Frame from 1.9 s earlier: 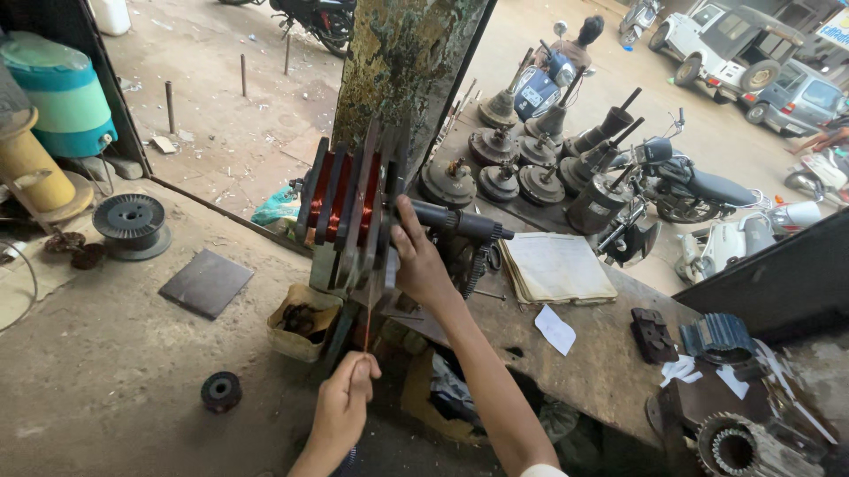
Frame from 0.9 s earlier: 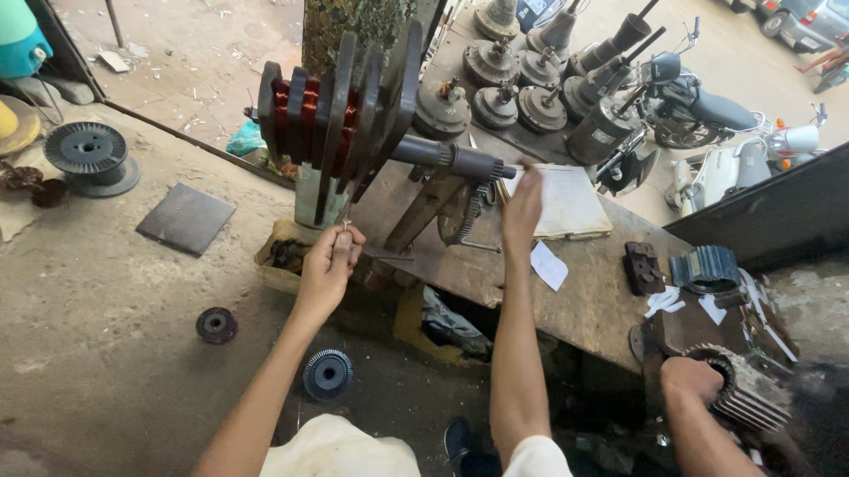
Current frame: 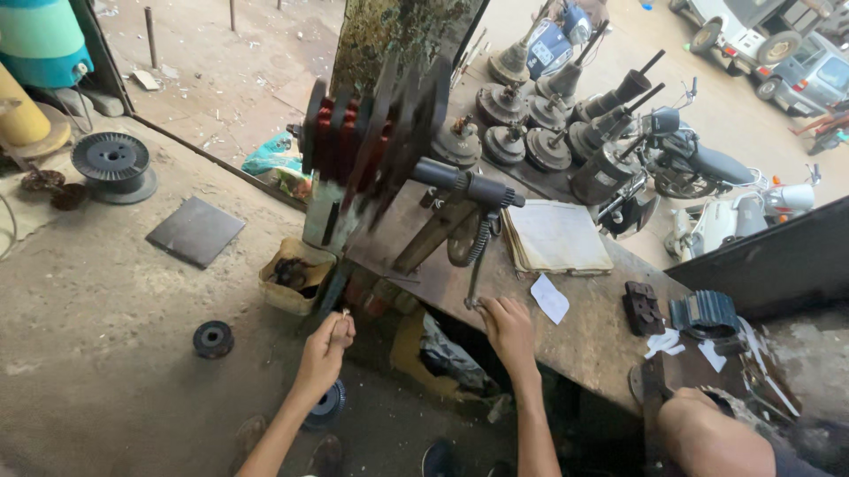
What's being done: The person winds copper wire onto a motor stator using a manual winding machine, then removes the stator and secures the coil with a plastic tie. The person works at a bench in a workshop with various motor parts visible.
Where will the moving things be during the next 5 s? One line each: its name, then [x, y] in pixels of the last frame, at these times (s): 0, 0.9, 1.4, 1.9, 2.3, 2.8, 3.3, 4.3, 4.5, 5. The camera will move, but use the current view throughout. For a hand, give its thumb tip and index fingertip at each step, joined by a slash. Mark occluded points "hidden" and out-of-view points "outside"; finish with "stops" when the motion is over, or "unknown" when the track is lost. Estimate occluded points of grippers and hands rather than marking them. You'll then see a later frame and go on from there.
stepped coil former with copper windings: [371, 139] [374, 149] [368, 184] [369, 189] [359, 158] [368, 165] [366, 156] stops
metal crank handle of the winding machine: [483, 306] [470, 272] [527, 189] [490, 233] [481, 253] [482, 257] [492, 239] stops
thin copper wire strand with small guide sleeve: [345, 313] [343, 331] [351, 323] [364, 300] [371, 246] [381, 235] [382, 233] [382, 236] stops
left hand: [345, 323]/[348, 336] [342, 341]/[345, 353] [351, 329]/[354, 339] [361, 308]/[364, 317] [370, 255]/[378, 271] [380, 248]/[382, 261] [380, 240]/[386, 259] [368, 250]/[381, 228] [369, 247]/[379, 233] [371, 248]/[377, 242]
right hand: [480, 310]/[482, 302] [466, 278]/[470, 275] [529, 191]/[531, 184] [472, 241]/[475, 231] [469, 255]/[470, 254] [468, 260]/[471, 254] [337, 319]/[343, 300] [377, 284]/[375, 274] [377, 286]/[371, 279] [360, 295]/[363, 290]

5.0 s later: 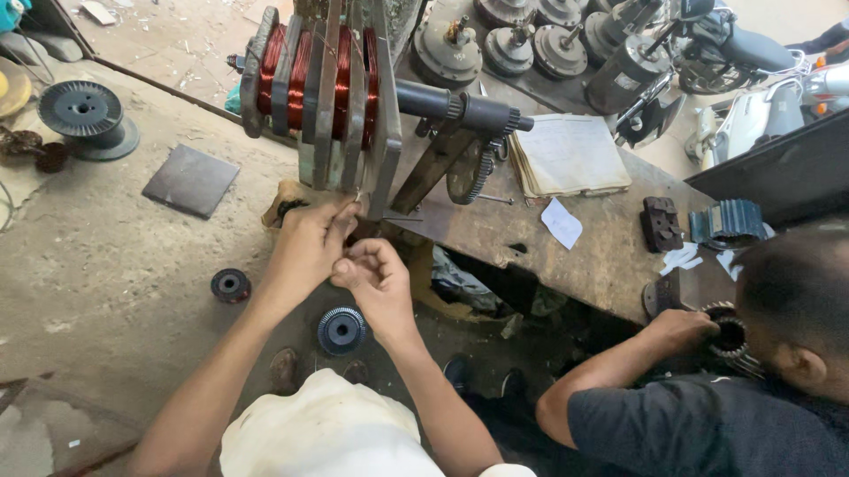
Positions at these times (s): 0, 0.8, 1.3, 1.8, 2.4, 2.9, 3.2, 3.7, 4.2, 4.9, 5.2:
stepped coil former with copper windings: [325, 93] [325, 93] [317, 73] [315, 73] [329, 74] [344, 59] [352, 75] [348, 85] [351, 109] [346, 94] [353, 80]
metal crank handle of the winding machine: [496, 199] [496, 199] [496, 199] [496, 199] [467, 230] [559, 182] [524, 84] [501, 245] [519, 124] [552, 103] [496, 172]
thin copper wire strand with small guide sleeve: [357, 197] [346, 206] [340, 228] [331, 220] [336, 242] [338, 268] [343, 272] [342, 286] [343, 278] stops
left hand: [348, 210]/[355, 202] [346, 216]/[356, 225] [336, 245]/[351, 257] [334, 237]/[346, 247] [331, 256]/[342, 270] [335, 276]/[343, 288] [340, 280]/[345, 294] [339, 294]/[345, 306] [341, 287]/[346, 301] stops
right hand: [342, 265]/[347, 257] [374, 281]/[415, 212] [377, 7]/outside [550, 90]/[545, 73] [457, 227]/[468, 227] [558, 184]/[555, 174] [520, 95]/[520, 90] [495, 249]/[503, 239] [505, 120]/[496, 116] [548, 109]/[549, 102] [478, 170]/[479, 166]

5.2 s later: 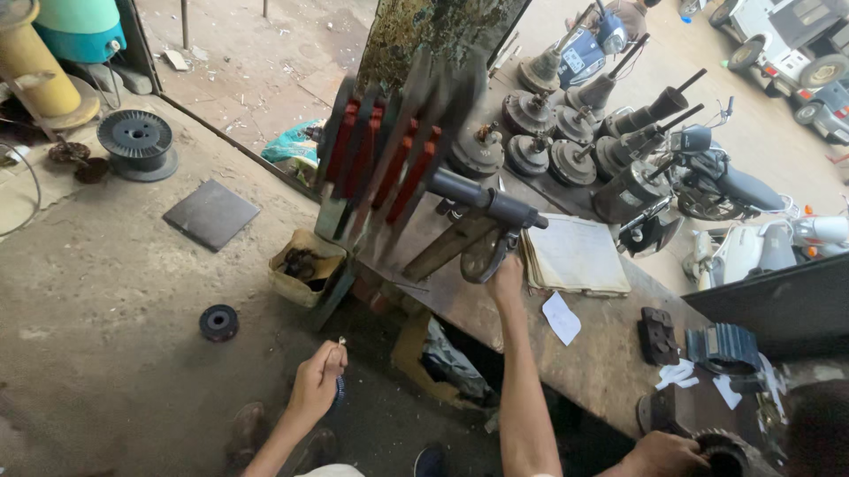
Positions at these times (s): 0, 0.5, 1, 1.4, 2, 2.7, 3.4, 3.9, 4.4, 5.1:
stepped coil former with copper windings: [390, 159] [393, 195] [388, 155] [391, 162] [387, 161] [394, 141] [392, 163] [388, 162] [392, 177] [381, 154]
metal crank handle of the winding machine: [504, 265] [575, 250] [480, 297] [586, 255] [491, 316] [515, 252] [544, 204] [510, 332] [569, 215] [512, 320]
thin copper wire strand with small guide sleeve: [342, 341] [344, 342] [337, 334] [334, 346] [335, 342] [335, 349] [337, 347] [350, 317] [355, 324] [337, 331]
left hand: [339, 347]/[340, 361] [340, 346]/[339, 358] [333, 346]/[334, 358] [331, 352]/[332, 365] [333, 349]/[333, 362] [331, 358]/[334, 366] [332, 358]/[335, 367] [347, 340]/[350, 344] [352, 338]/[350, 348] [334, 342]/[337, 352]
right hand: [487, 259]/[489, 255] [567, 252]/[570, 247] [474, 302]/[479, 296] [572, 257]/[575, 252] [483, 320]/[487, 313] [492, 255]/[492, 249] [541, 215]/[540, 202] [507, 341]/[509, 331] [564, 218]/[567, 210] [507, 328]/[514, 321]

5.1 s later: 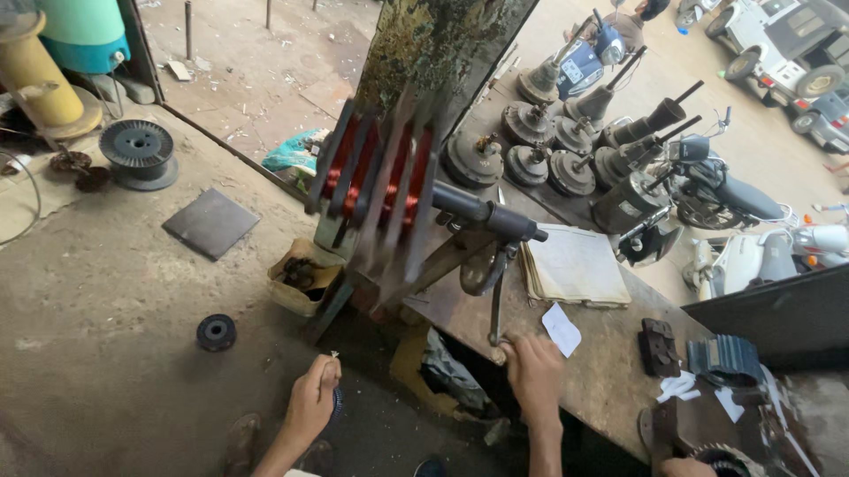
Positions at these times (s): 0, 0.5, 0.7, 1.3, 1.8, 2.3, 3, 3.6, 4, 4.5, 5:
stepped coil former with copper windings: [377, 178] [373, 200] [385, 184] [368, 184] [370, 188] [363, 179] [361, 177] [358, 141] [360, 151] [355, 178] [358, 182]
metal crank handle of the winding machine: [508, 342] [517, 264] [486, 312] [474, 319] [487, 302] stops
thin copper wire strand with small guide sleeve: [334, 354] [337, 343] [346, 330] [329, 367] [319, 373] [305, 371] hidden hidden hidden [293, 364] [334, 317]
left hand: [331, 365]/[334, 374] [338, 351]/[340, 356] [344, 340]/[346, 346] [327, 377]/[330, 383] [314, 385]/[316, 393] [300, 380]/[303, 385] [314, 256]/[313, 257] [396, 153]/[400, 151] [312, 209]/[319, 204] [297, 360]/[300, 361] [329, 323]/[336, 322]
right hand: [503, 348]/[511, 342] [502, 243]/[501, 238] [471, 308]/[474, 309] [472, 315]/[474, 321] [391, 315]/[423, 284] [377, 290]/[397, 201] [373, 158]/[428, 115] [360, 164]/[380, 155] [364, 166]/[392, 149] [360, 180]/[399, 141] [368, 174]/[434, 120]

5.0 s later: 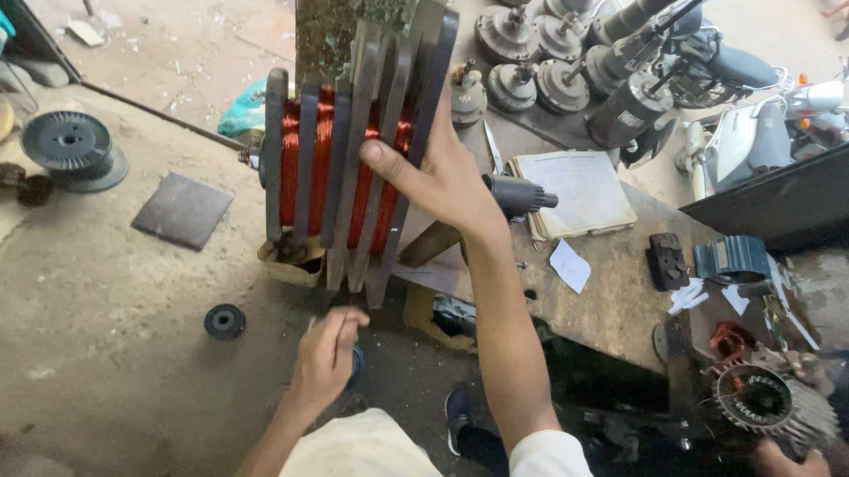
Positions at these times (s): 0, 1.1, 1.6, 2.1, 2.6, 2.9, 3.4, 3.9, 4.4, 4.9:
stepped coil former with copper windings: [350, 162] [333, 190] [321, 173] [334, 153] [377, 129] [373, 134] [357, 128] [352, 136] [342, 170] [346, 165]
thin copper wire strand with small guide sleeve: [358, 314] [362, 114] [337, 78] [350, 75] [315, 69] [401, 1] [375, 209] [347, 205] [365, 96] [337, 85]
left hand: [355, 323]/[361, 317] [325, 102]/[339, 109] [324, 74]/[324, 80] [350, 65]/[343, 82] [308, 44]/[315, 55] outside [363, 223]/[381, 209] [344, 209]/[354, 217] [367, 93]/[362, 108] [328, 70]/[342, 82]
right hand: [364, 154]/[432, 54] [370, 181]/[375, 172] [340, 232]/[405, 139] [361, 229]/[377, 89] [394, 198]/[395, 133] [390, 205]/[393, 142] [382, 210]/[415, 47] [376, 194]/[424, 36] [368, 244]/[402, 96] [371, 246]/[400, 106]

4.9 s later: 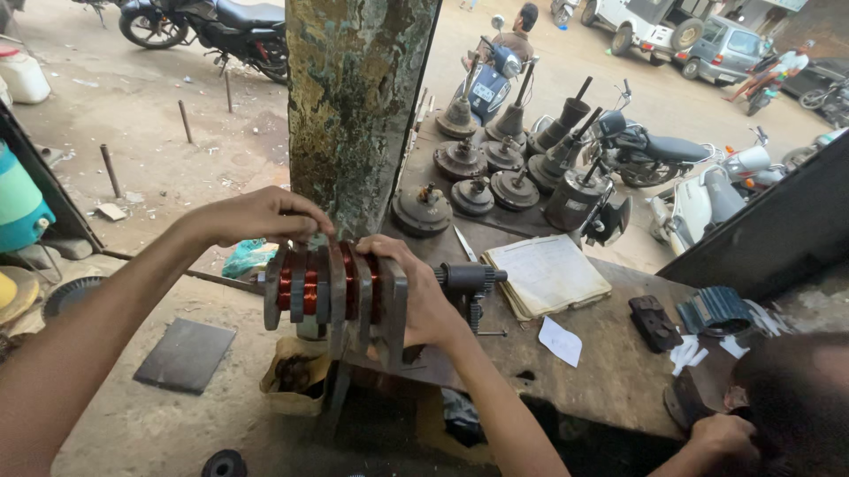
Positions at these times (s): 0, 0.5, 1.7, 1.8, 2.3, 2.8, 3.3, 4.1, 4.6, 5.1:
stepped coil former with copper windings: [337, 291] [345, 285] [334, 286] [331, 285] [346, 305] [370, 263] [364, 280] [362, 260] [355, 259] [355, 261]
thin copper wire strand with small guide sleeve: [328, 236] [325, 235] [355, 365] [366, 381] [403, 382] [408, 358] hidden hidden hidden hidden
left hand: [320, 228]/[331, 232] [320, 232]/[328, 231] [342, 390]/[349, 362] [364, 400]/[367, 390] [401, 400]/[408, 386] [414, 382]/[422, 353] [361, 449]/[365, 408] [260, 289]/[259, 278] [270, 298]/[276, 273] [244, 306]/[248, 287]
right hand: [362, 351]/[370, 247] [359, 338]/[365, 242] [370, 328]/[373, 336] [368, 327]/[380, 320] [375, 347]/[416, 316] [409, 273]/[410, 258] [419, 277]/[419, 269] [416, 275]/[420, 268] [411, 268]/[413, 261] [408, 267]/[411, 259]

